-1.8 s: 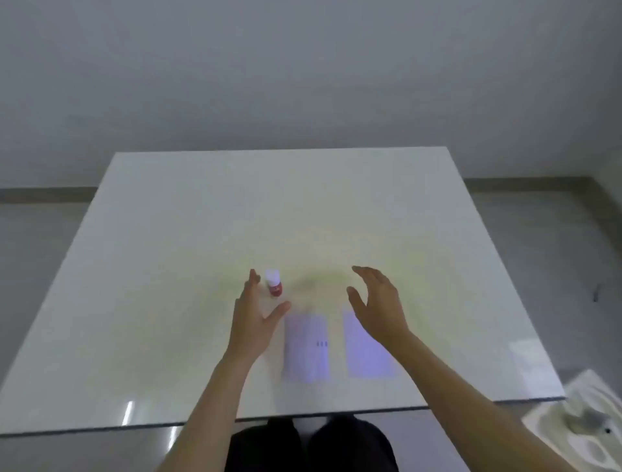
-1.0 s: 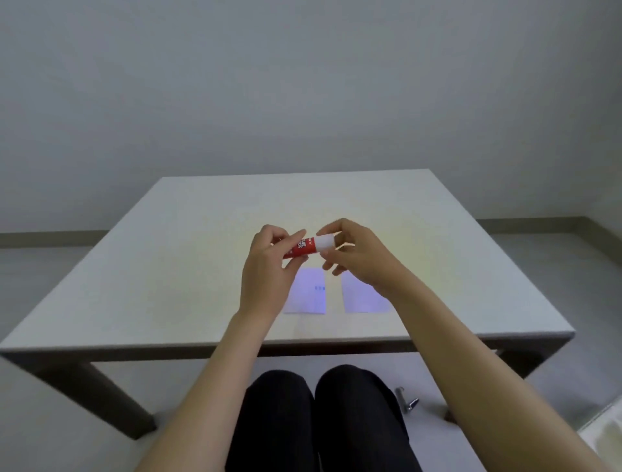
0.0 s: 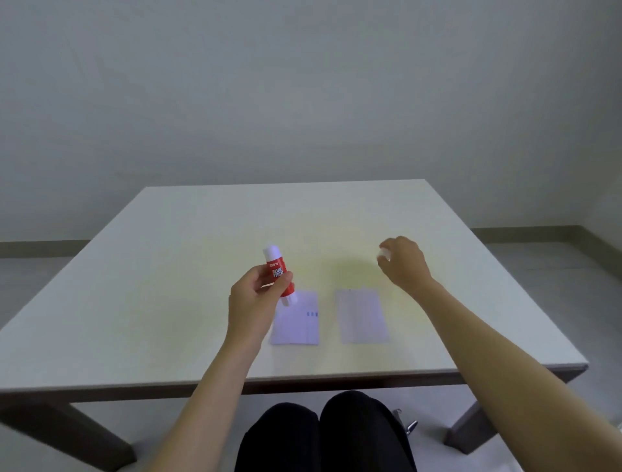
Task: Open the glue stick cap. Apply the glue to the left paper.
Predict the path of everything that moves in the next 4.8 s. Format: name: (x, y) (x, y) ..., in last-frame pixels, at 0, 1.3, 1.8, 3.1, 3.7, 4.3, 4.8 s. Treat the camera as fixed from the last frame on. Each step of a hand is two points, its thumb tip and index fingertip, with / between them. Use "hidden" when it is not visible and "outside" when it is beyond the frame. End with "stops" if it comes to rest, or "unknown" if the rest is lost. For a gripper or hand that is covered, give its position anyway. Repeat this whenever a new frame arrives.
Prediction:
red and white glue stick: (280, 275) (304, 269) (305, 270) (297, 296) (310, 286) (322, 305) (337, 322)
left hand: (288, 271)/(287, 268) (311, 260)/(300, 262) (312, 264)/(301, 262) (284, 337)/(286, 289) (280, 333)/(279, 284) (282, 337)/(283, 290) (282, 338)/(283, 290)
right hand: (387, 256)/(386, 259) (324, 267)/(317, 303) (333, 271)/(316, 287) (290, 298)/(289, 295) (302, 291)/(303, 286) (318, 311)/(316, 305) (337, 327)/(329, 323)

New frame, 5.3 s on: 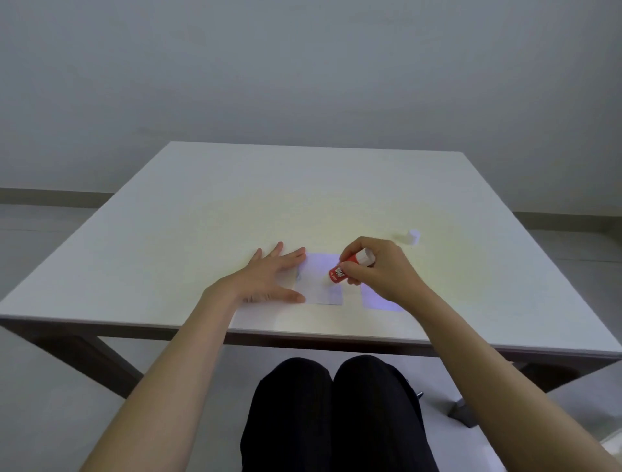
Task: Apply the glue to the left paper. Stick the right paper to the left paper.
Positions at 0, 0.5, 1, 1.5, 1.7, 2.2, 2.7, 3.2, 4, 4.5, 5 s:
red and white glue stick: (348, 267) (328, 275) (347, 247) (294, 212) (282, 206) (278, 221) stops
paper slip with printed text: (319, 278) (319, 278) (319, 278) (319, 278) (319, 278) (325, 275) (370, 257) (419, 259) (410, 262) (405, 277) (406, 279)
left hand: (306, 298)/(308, 249) (307, 299)/(306, 249) (319, 255)/(318, 224) (296, 206)/(294, 204) (284, 198)/(282, 203) (280, 216)/(278, 216) (280, 212)/(260, 192) (377, 265)/(368, 260) (369, 262)/(353, 253) (364, 275)/(350, 262) (361, 278)/(348, 265)
right hand: (345, 267)/(343, 265) (327, 277)/(325, 272) (354, 245)/(342, 240) (329, 272)/(327, 258) (301, 295)/(301, 268) (324, 331)/(323, 332) (384, 258)/(378, 263) (429, 264)/(427, 265) (434, 262)/(421, 270) (408, 282)/(414, 292) (409, 285)/(413, 293)

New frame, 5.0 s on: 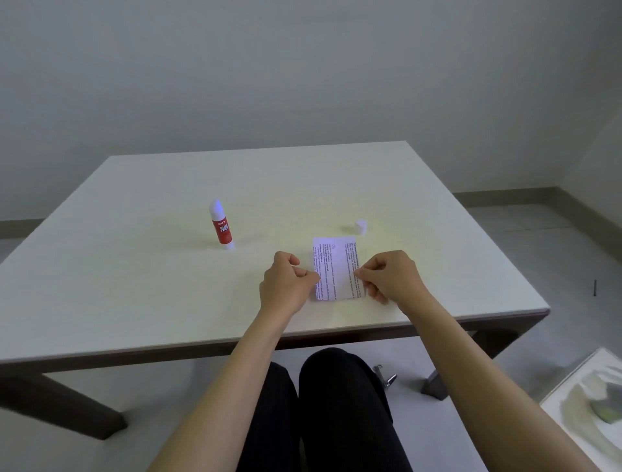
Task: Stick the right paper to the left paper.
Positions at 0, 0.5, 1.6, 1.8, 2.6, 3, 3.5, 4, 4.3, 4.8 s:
paper slip with printed text: (338, 269) (337, 272) (291, 278) (290, 274) (286, 278) (291, 273) (290, 280) (287, 278) stops
left hand: (311, 274)/(298, 262) (310, 278)/(300, 262) (287, 293)/(278, 252) (287, 295)/(278, 253) (290, 301)/(279, 252) (292, 303)/(280, 253) (291, 302)/(279, 252) (292, 302)/(278, 253) (288, 300)/(275, 249) (264, 270)/(264, 247)
right hand: (359, 274)/(362, 281) (361, 276)/(365, 274) (301, 290)/(306, 256) (288, 307)/(288, 272) (286, 283)/(287, 251) (274, 311)/(268, 276) (291, 303)/(294, 260) (286, 293)/(290, 258) (278, 281)/(280, 249) (275, 291)/(279, 251)

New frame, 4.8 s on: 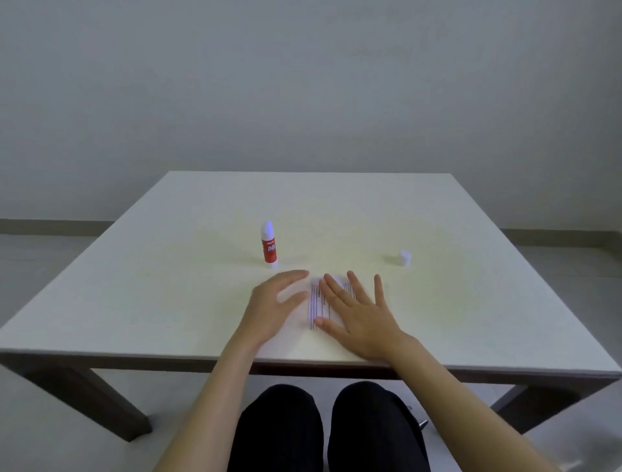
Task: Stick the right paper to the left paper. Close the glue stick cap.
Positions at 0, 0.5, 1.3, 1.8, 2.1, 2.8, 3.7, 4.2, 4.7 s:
red and white glue stick: (269, 246) (277, 245) (322, 253) (328, 252) (328, 252) (304, 255) (310, 275) (311, 280) (275, 243)
white glue stick cap: (404, 258) (404, 258) (404, 258) (404, 258) (404, 258) hidden (336, 257) (333, 274) (275, 224)
left hand: (307, 293)/(309, 269) (279, 241)/(283, 257) (323, 246)/(329, 244) (327, 243)/(332, 242) (332, 240)/(327, 241) (313, 263)/(305, 250) (316, 282)/(314, 264) (314, 281)/(316, 267) (286, 252)/(272, 247)
right hand: (317, 316)/(322, 275) (334, 298)/(337, 272) (348, 254)/(332, 269) (355, 252)/(330, 275) (333, 276)/(344, 280) (405, 256)/(402, 236) (337, 263)/(334, 251) (332, 262)/(348, 281) (365, 267)/(370, 297)

